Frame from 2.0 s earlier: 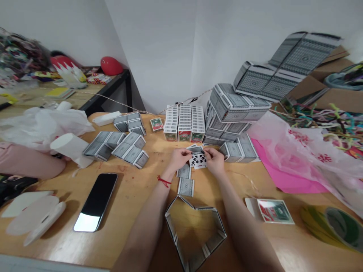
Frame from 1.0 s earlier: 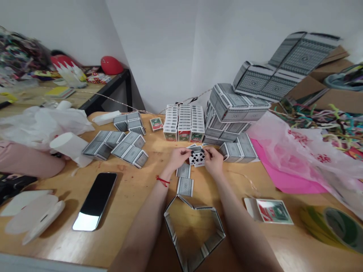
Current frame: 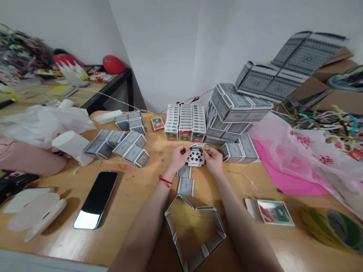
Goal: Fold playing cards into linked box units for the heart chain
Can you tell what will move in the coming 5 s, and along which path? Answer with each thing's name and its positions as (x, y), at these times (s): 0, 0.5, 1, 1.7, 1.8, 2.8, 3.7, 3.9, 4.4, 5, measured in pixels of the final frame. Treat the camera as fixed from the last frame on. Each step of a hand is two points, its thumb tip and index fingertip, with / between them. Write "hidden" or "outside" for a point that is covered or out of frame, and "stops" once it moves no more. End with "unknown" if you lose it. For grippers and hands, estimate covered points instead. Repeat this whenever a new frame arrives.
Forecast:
left hand: (190, 150)/(190, 152) (193, 153)/(193, 153) (192, 153)/(192, 154) (184, 146)/(186, 149) (185, 147)/(186, 149) (191, 152)/(191, 151) (189, 153)/(192, 153) (189, 153)/(192, 151) (186, 153)/(189, 153) (186, 151)/(189, 147)

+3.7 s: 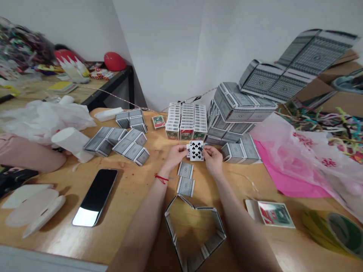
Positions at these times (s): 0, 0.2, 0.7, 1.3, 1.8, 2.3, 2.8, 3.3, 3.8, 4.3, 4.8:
left hand: (190, 153)/(193, 152) (189, 152)/(193, 151) (187, 153)/(189, 152) (187, 150)/(189, 147) (187, 151)/(189, 150) (188, 149)/(189, 149) (187, 148)/(189, 144) (186, 147)/(188, 143) (189, 149)/(192, 145) stops
right hand: (202, 150)/(202, 149) (202, 150)/(202, 150) (200, 152)/(199, 152) (199, 153)/(198, 153) (197, 155)/(197, 156) (198, 156)/(196, 155) (198, 156)/(196, 155) (195, 157)/(192, 153) (200, 153)/(198, 151) (199, 153)/(199, 160) (201, 152)/(203, 160)

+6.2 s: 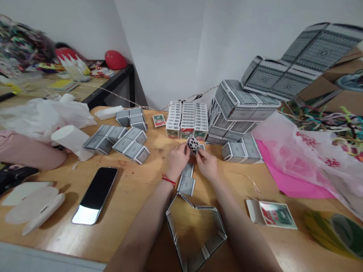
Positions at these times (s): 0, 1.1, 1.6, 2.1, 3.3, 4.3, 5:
ten of spades playing card: (193, 145) (194, 145) (198, 145) (197, 146) (198, 149) (195, 152) (197, 153)
left hand: (187, 148)/(188, 146) (188, 148)/(189, 147) (190, 150)/(192, 149) (189, 150)/(191, 150) (194, 150)/(193, 150) (188, 149)/(189, 150) (190, 147)/(191, 152)
right hand: (197, 154)/(194, 156) (197, 153)/(195, 150) (202, 151)/(200, 147) (197, 153)/(196, 155) (200, 152)/(198, 149) (198, 153)/(199, 158) (200, 152)/(203, 160)

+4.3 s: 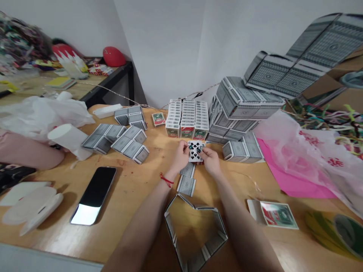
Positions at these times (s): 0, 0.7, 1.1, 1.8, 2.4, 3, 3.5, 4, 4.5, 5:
right hand: (198, 153)/(200, 157) (200, 152)/(204, 160) (201, 151)/(205, 158) (202, 149)/(207, 137) (201, 151)/(197, 149) (204, 153)/(199, 152) (201, 152)/(199, 153) (200, 154)/(196, 152) (200, 156)/(192, 150) (202, 150)/(199, 148)

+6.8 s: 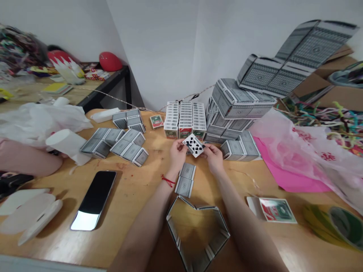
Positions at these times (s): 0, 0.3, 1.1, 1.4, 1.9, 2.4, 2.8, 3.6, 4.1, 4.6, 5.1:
ten of spades playing card: (194, 146) (197, 151) (196, 152) (196, 153) (197, 154) (197, 154) (196, 155) (194, 155) (193, 157) stops
left hand: (187, 145)/(186, 141) (191, 148)/(192, 141) (190, 147)/(192, 146) (189, 149)/(192, 147) (190, 149)/(193, 146) (192, 149)/(193, 146) (191, 149)/(194, 147) (188, 149)/(193, 147) (188, 150)/(192, 148) (187, 151)/(194, 150) (192, 150)/(192, 152)
right hand: (204, 147)/(202, 146) (202, 147)/(201, 144) (202, 149)/(203, 147) (203, 150)/(202, 148) (203, 151)/(201, 148) (202, 151)/(202, 148) (202, 151)/(202, 148) (200, 151)/(201, 148) (201, 147)/(201, 149) (195, 156)/(192, 156) (193, 158)/(190, 157)

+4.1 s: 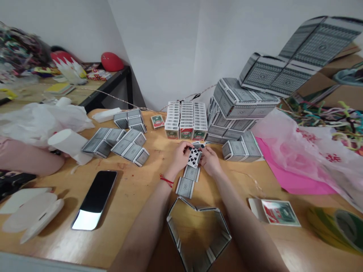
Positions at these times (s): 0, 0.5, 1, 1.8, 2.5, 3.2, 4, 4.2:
right hand: (203, 147)/(202, 150) (196, 156)/(193, 157) (194, 158)/(191, 157) (193, 154)/(191, 158) (194, 156)/(190, 156) (193, 160)/(187, 155) (194, 152)/(193, 153) (198, 152)/(196, 150)

